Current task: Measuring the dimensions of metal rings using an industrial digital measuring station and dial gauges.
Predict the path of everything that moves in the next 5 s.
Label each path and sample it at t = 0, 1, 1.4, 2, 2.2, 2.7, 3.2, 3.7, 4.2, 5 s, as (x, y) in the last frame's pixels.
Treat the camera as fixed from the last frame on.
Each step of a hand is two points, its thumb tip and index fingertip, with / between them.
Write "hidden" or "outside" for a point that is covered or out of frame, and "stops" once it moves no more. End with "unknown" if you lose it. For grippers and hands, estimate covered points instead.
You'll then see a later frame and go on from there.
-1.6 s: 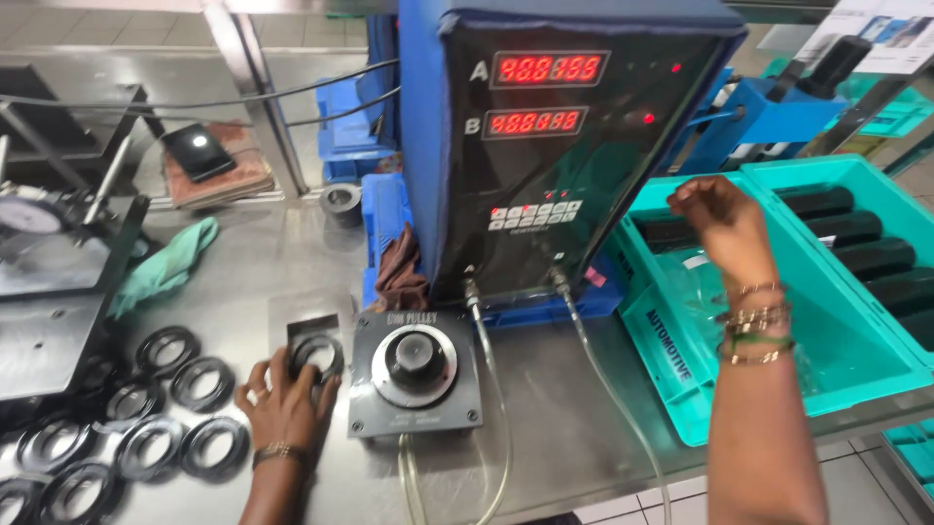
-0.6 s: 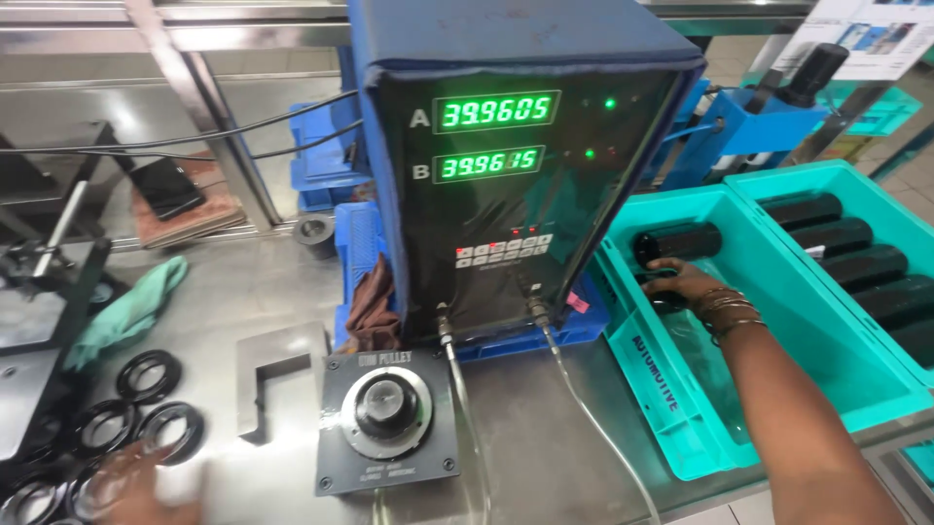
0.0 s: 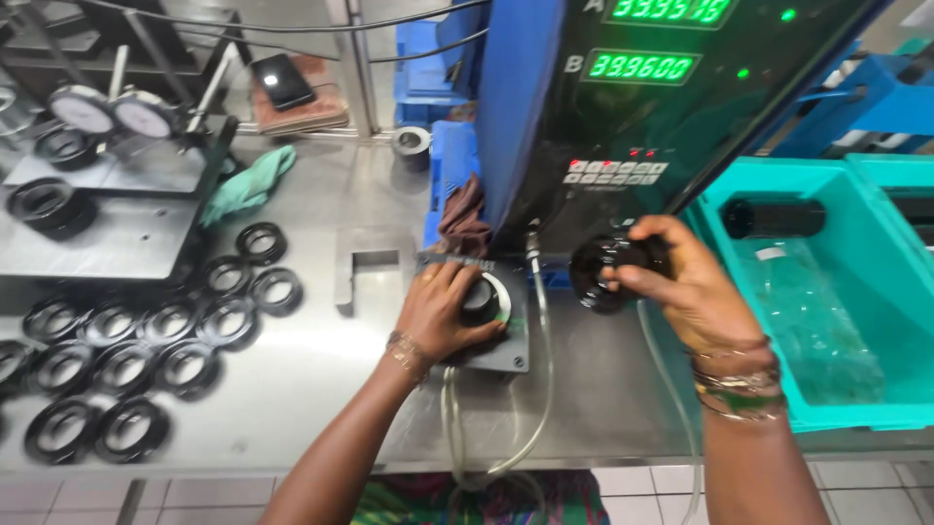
black metal ring: (476, 299) (379, 284) (315, 356) (246, 360) stops
black metal ring: (261, 242) (261, 242) (261, 242) (261, 242) (261, 242) (261, 242) (261, 242) (261, 242) (248, 231) (24, 350)
black metal ring: (276, 290) (276, 290) (276, 290) (276, 290) (276, 290) (276, 290) (276, 290) (276, 290) (261, 272) (52, 381)
group of black metal rings: (124, 357) (124, 357) (124, 357) (57, 374) (34, 374) outside outside stops
black metal ring: hidden hidden hidden hidden hidden (143, 429) (120, 416) (16, 416) (2, 417) hidden
black metal ring stack: (616, 271) (481, 285) (562, 289) (580, 277) (582, 272) (623, 251) (634, 239) (633, 277) (653, 300) (631, 301)
left hand: (503, 326)/(478, 268) (406, 310)/(387, 293) (339, 358)/(306, 338) (204, 326)/(174, 290) (181, 328)/(144, 295) (79, 326)/(37, 297) (165, 384)/(128, 367) (85, 348)/(62, 339) (283, 245)/(255, 224) (111, 353)/(94, 326)
right hand: (627, 271)/(639, 234) (463, 314)/(458, 288) (533, 304)/(543, 282) (550, 291)/(560, 262) (556, 280)/(567, 261) (612, 245)/(626, 233) (630, 230)/(629, 244) (625, 285)/(641, 271) (647, 311)/(667, 295) (618, 316)/(639, 304)

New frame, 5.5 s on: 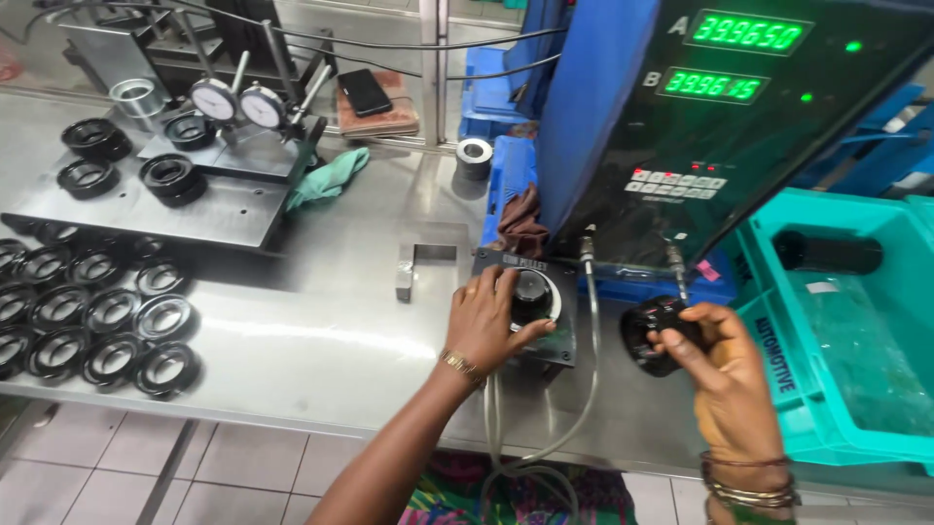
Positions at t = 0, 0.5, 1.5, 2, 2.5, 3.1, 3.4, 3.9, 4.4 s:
black metal ring: (525, 298) (494, 248) (439, 293) (294, 314) stops
black metal ring: hidden hidden (533, 296) (537, 298) (500, 240) (443, 284) (440, 287) (430, 302) (433, 287)
black metal ring stack: (661, 334) (591, 295) (620, 290) (619, 296) (543, 297) (513, 301) stops
left hand: (542, 318)/(511, 270) (518, 264)/(479, 246) (459, 308)/(444, 296) (553, 323)/(520, 269) (522, 264)/(486, 237) (456, 307)/(442, 290) (454, 311)/(440, 290) (434, 330)/(432, 303) (441, 312)/(433, 287)
right hand: (673, 337)/(687, 313) (573, 307)/(594, 292) (623, 294)/(641, 271) (625, 295)/(644, 285) (536, 297)/(561, 288) (526, 336)/(526, 277) (843, 201)/(844, 198) (830, 270)/(846, 258) (830, 284)/(843, 278)

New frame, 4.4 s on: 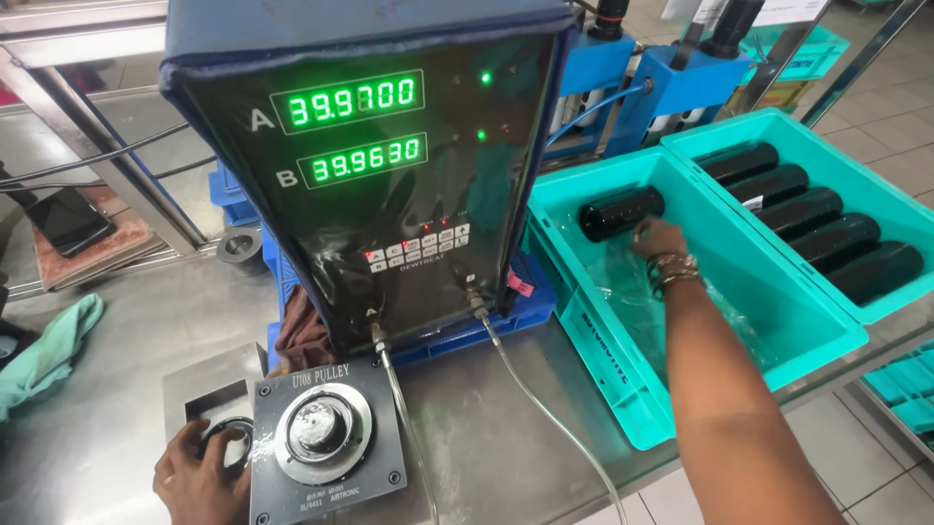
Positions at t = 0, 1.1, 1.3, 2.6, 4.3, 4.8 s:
black metal ring: (228, 446) (227, 456) (226, 458) outside stops
black metal ring: hidden hidden (629, 311) (437, 341) (326, 425) (326, 425)
black metal ring stack: hidden hidden hidden hidden (616, 227) (632, 254)
left hand: (260, 460)/(237, 437) (257, 466)/(236, 443) (255, 462)/(235, 441) (359, 444)/(309, 399) unknown
right hand: (629, 240)/(637, 230) (594, 321)/(605, 338) (595, 296)/(597, 312) (377, 376)/(389, 345) (616, 228)/(627, 202) (617, 241)/(630, 230)

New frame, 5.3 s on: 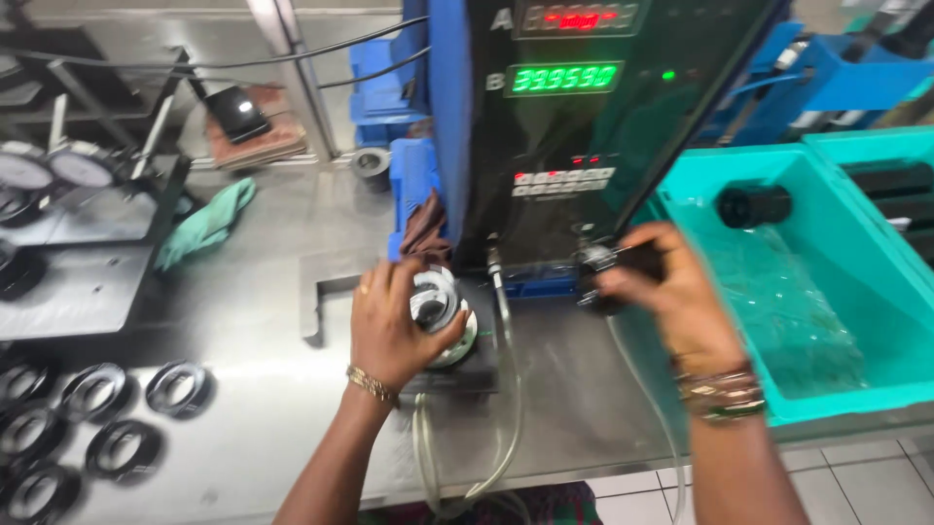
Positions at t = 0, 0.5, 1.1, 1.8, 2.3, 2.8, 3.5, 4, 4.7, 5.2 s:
black metal ring: (432, 302) (340, 336) (329, 352) (187, 373) (187, 373) (187, 373) (187, 373) (187, 373) (187, 373) hidden
black metal ring: hidden (418, 315) (422, 324) (431, 324) (337, 267) (340, 319) (239, 383) (243, 376) (243, 376) hidden
black metal ring: hidden hidden hidden hidden hidden (427, 325) (427, 325) (425, 304) (340, 333) hidden
black metal ring stack: (619, 274) (430, 300) (512, 296) (554, 297) (447, 293) (505, 281) (543, 294) (518, 297) (426, 328) (426, 328)
left hand: (463, 310)/(421, 269) (371, 343)/(340, 326) (364, 362)/(337, 347) (456, 353)/(436, 294) (379, 271)/(332, 253) (370, 333)/(347, 313) (331, 361)/(299, 334) (460, 321)/(427, 273) (370, 354)/(351, 332) unknown
right hand: (605, 280)/(626, 245) (404, 337)/(381, 321) (487, 300)/(497, 278) (536, 296)/(544, 276) (416, 326)/(413, 307) (484, 274)/(493, 252) (533, 282)/(544, 276) (488, 299)/(506, 284) (615, 231)/(627, 192) (722, 228)/(748, 182)

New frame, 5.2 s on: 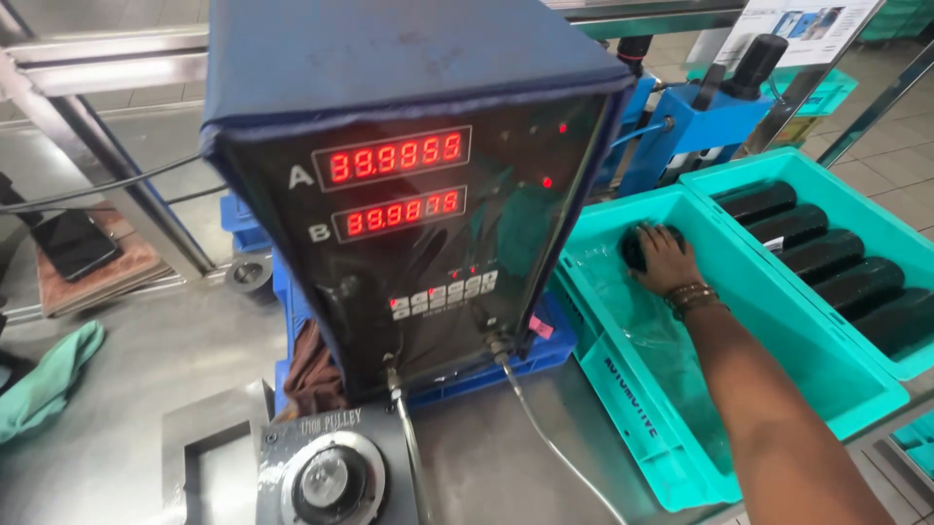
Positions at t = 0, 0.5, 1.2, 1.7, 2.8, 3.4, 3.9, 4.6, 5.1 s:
black metal ring stack: (331, 483) (331, 483) (291, 503) outside outside outside stops
black metal ring: hidden hidden hidden hidden outside (260, 519) outside outside outside
black metal ring stack: (645, 248) (672, 284) (558, 340) (365, 409) (485, 377) (440, 386) (364, 439) (458, 376) (479, 372)
right hand: (629, 275)/(640, 227) (661, 289)/(677, 265) (520, 416)/(531, 363) outside (420, 472)/(437, 442) (355, 480)/(363, 453) outside (390, 442)/(410, 418) (406, 446)/(430, 424)

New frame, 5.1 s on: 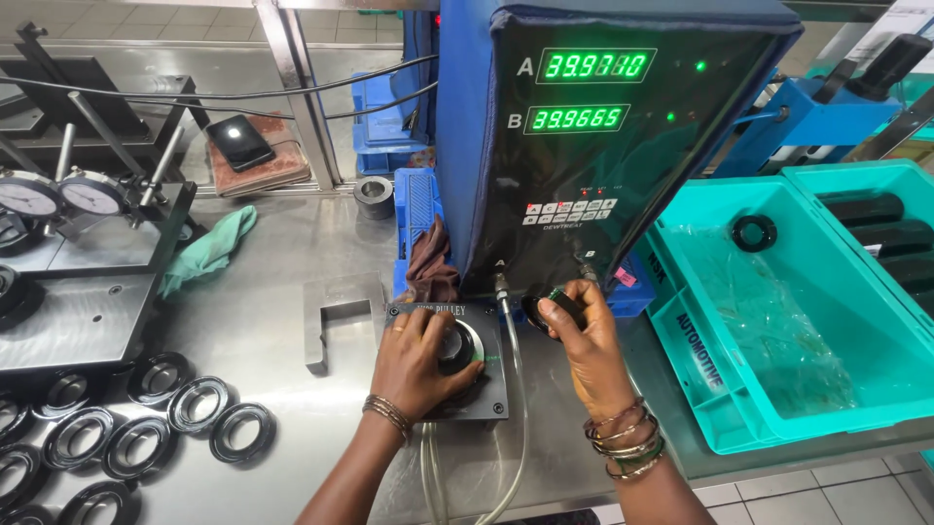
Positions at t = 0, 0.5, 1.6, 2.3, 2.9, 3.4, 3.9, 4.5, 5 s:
black metal ring: (450, 347) (339, 347) hidden (205, 410) (205, 410) (205, 410) (205, 410) (205, 410) hidden
black metal ring stack: (558, 311) (441, 350) (426, 364) (363, 308) (356, 352) (308, 411) (251, 414) stops
black metal ring: (753, 233) (753, 233) (755, 232) (452, 341) (448, 344) (448, 344) (457, 351) (459, 352) (379, 323)
left hand: (481, 363)/(449, 314) (369, 348)/(328, 332) unknown
right hand: (539, 307)/(556, 299) (432, 380)/(435, 339) (753, 214)/(753, 226) (439, 360)/(445, 312) (479, 336)/(488, 305) (749, 323)/(761, 323) (798, 387)/(801, 391) (885, 440)/(894, 442) (864, 424)/(840, 409)

